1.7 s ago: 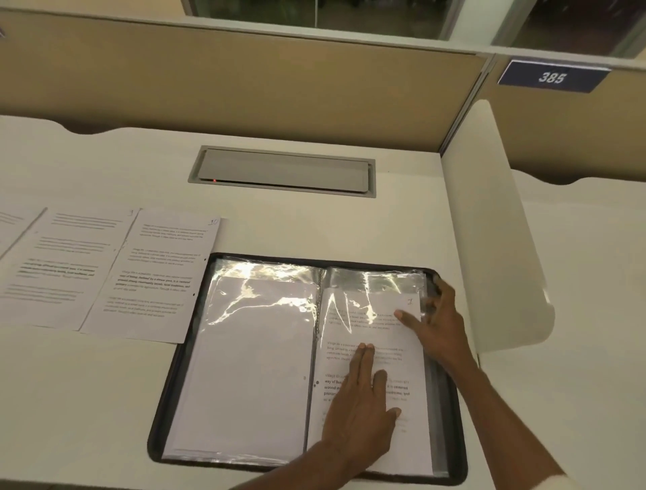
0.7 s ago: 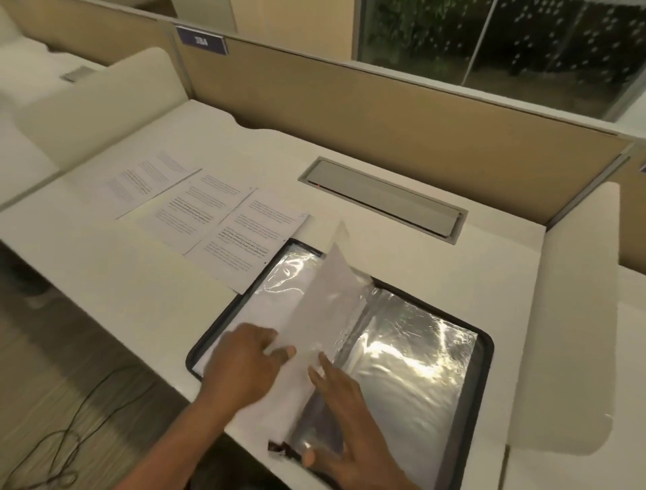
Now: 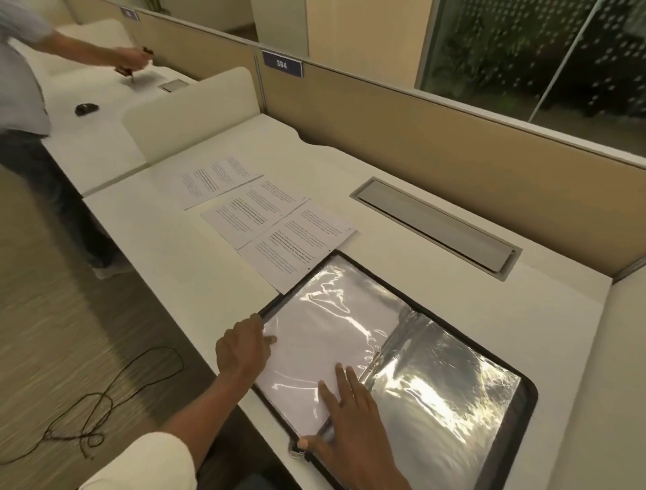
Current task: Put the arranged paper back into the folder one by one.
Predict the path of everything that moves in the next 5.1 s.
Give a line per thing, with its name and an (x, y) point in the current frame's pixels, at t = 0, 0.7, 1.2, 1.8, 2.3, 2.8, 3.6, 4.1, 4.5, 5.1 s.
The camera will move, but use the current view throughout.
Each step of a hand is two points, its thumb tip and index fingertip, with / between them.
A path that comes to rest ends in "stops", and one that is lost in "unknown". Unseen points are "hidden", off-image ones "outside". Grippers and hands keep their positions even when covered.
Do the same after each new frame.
printed sheet numbered 8: (209, 179) (209, 179) (209, 179) (209, 179) (209, 179) (214, 183) (210, 184) (218, 223) (237, 283) (280, 304)
clear plastic sleeve with printed page 7: (328, 338) (342, 310) stops
left hand: (274, 332)/(259, 332) (242, 312)/(231, 325) (189, 266)/(177, 272) (177, 209)/(168, 212) (189, 160)/(180, 162) (209, 159)/(201, 162) (203, 162)/(195, 165) (214, 187)/(209, 190) (235, 239)/(230, 241) (280, 263)/(276, 263)
right hand: (291, 439)/(316, 376) (303, 377)/(303, 367) (213, 291)/(221, 289) (205, 221)/(216, 215) (213, 175)/(228, 176) (224, 174)/(245, 177) (225, 179)/(227, 182) (240, 220)/(243, 221) (268, 289)/(269, 294) (322, 305)/(377, 299)

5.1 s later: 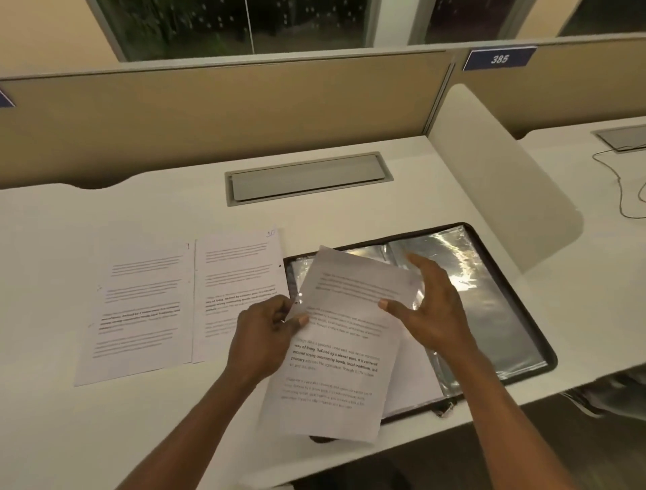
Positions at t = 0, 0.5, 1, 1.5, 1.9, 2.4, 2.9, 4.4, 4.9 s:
printed sheet numbered 8: (338, 343) (353, 337) (415, 276) (424, 214) (430, 207) (438, 186) (436, 181) (440, 158) (419, 178)
left hand: (305, 313)/(300, 318) (324, 302)/(319, 302) (360, 295)/(352, 303) (463, 310)/(450, 308) (506, 311)/(460, 288) (499, 267)/(442, 258) (481, 275)/(466, 272) (475, 261)/(476, 257) (475, 262)/(474, 254)
right hand: (380, 303)/(409, 255) (385, 294)/(390, 288) (426, 233)/(431, 228) (433, 175)/(431, 167) (440, 170)/(442, 162) (443, 151)/(438, 142) (438, 148)/(434, 141) (437, 124)/(430, 123) (415, 146)/(408, 144)

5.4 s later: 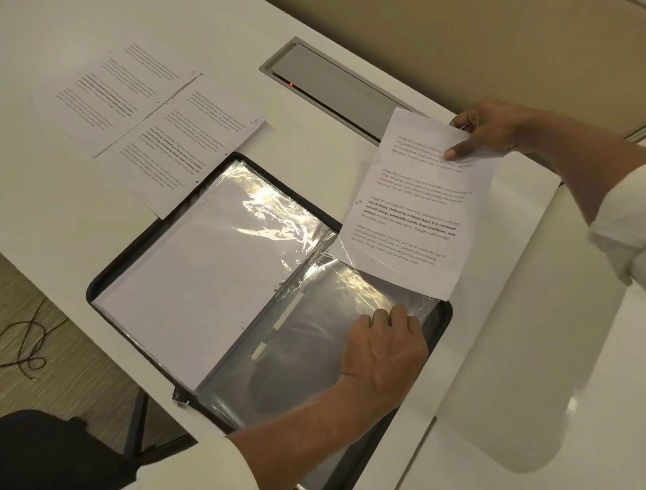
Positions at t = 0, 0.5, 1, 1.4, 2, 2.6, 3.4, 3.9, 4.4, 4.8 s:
printed sheet numbered 8: (418, 205) (414, 205) (413, 218) (403, 244) (395, 254) (380, 264) (387, 267) (370, 285) (360, 293) (354, 309)
left hand: (397, 361)/(397, 347) (393, 358)/(396, 348) (400, 336)/(396, 338) (387, 319)/(356, 286) (361, 246)/(346, 250) (383, 201)/(365, 196) (364, 223)/(353, 208) (358, 222)/(351, 208) (359, 216)/(347, 206) (341, 238)/(342, 217)
right hand: (447, 161)/(446, 150) (442, 167)/(444, 157) (446, 178)/(442, 170) (432, 207)/(432, 197) (458, 207)/(478, 213) (446, 248)/(460, 245) (443, 248)/(463, 244) (433, 260)/(450, 258) (421, 267)/(445, 258) (430, 269)/(441, 247)

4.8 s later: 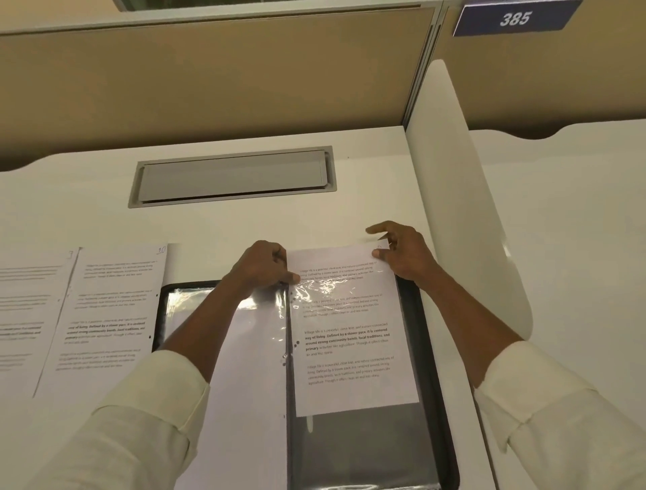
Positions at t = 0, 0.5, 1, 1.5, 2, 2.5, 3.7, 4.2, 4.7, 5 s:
printed sheet numbered 8: (349, 328) (349, 342) (347, 353) (349, 375) (349, 393) (356, 407) (372, 396) (288, 402) (218, 412) (211, 393)
clear plastic sleeve: (355, 379) (355, 379) (355, 379) (355, 379) (355, 379) (355, 396) (374, 404) (290, 425) (200, 429) (200, 410)
left hand: (299, 285)/(287, 269) (297, 273)/(293, 272) (312, 325)/(292, 300) (343, 399)/(297, 347) (356, 447)/(302, 389) (361, 458)/(304, 400) (374, 414)/(321, 389) (281, 439)/(288, 439) (163, 441)/(142, 438) (150, 431)/(135, 439)
right hand: (375, 254)/(369, 234) (345, 275)/(344, 252) (326, 295)/(319, 261) (329, 285)/(321, 282) (323, 306)/(315, 282) (338, 312)/(325, 283) (382, 414)/(386, 364) outside/(300, 477) outside/(227, 421) (198, 465)/(219, 423)

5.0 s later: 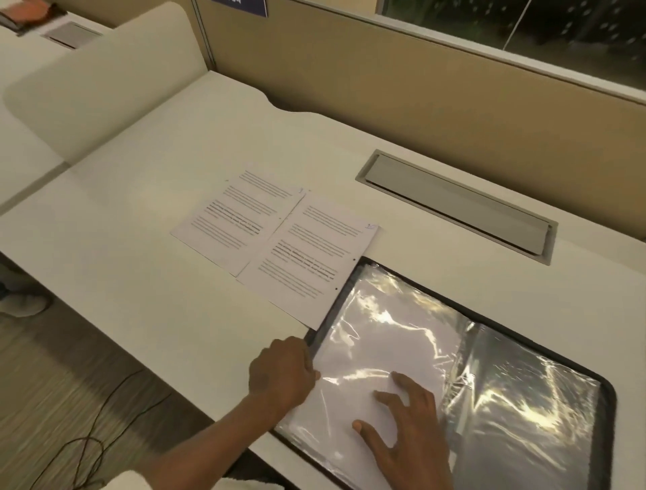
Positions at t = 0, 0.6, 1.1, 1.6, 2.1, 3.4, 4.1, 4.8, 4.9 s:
printed sheet numbered 9: (238, 216) (238, 216) (245, 223) (245, 225) (277, 239) (493, 461) (554, 339) (605, 308) (609, 308)
left hand: (319, 365)/(305, 363) (221, 212)/(208, 217) (223, 191)/(208, 196) (228, 207)/(212, 204) (244, 203)/(238, 205) (472, 420)/(473, 419) (539, 436)/(514, 422) (598, 431)/(555, 376) (591, 432)/(559, 385)
right hand: (355, 425)/(373, 401) (287, 264)/(297, 257) (281, 209)/(294, 205) (277, 211)/(283, 208) (323, 239)/(325, 239) (543, 419)/(551, 397) (596, 294)/(598, 279) outside outside

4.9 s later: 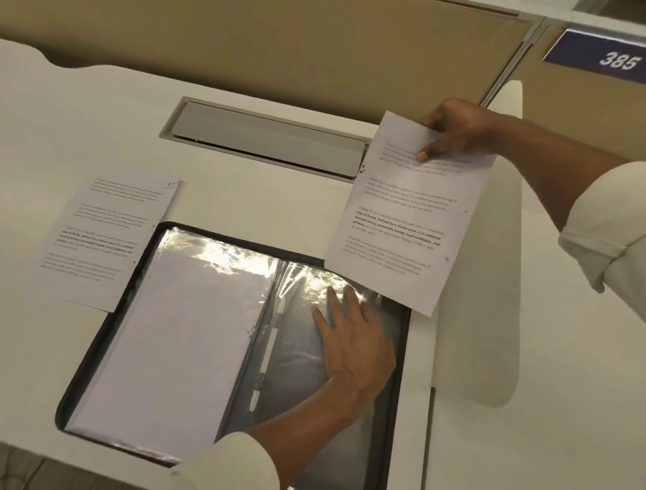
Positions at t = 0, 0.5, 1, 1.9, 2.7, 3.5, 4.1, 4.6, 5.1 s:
printed sheet numbered 9: (408, 214) (438, 198) (407, 200) (342, 207) (346, 217) (342, 220) (337, 211) (339, 223) (341, 221)
left hand: (380, 334)/(359, 299) (361, 300)/(348, 318) (352, 306)/(339, 324) (381, 314)/(349, 318) (347, 326)/(309, 279) (343, 326)/(308, 282) (343, 325)/(312, 275) (377, 291)/(362, 272) (379, 291)/(385, 283)
right hand: (420, 163)/(422, 152) (435, 142)/(438, 135) (408, 148)/(409, 140) (341, 159)/(344, 148) (369, 164)/(368, 156) (385, 245)/(380, 236) (375, 250)/(372, 238) (379, 263)/(381, 250) (377, 265)/(382, 253)

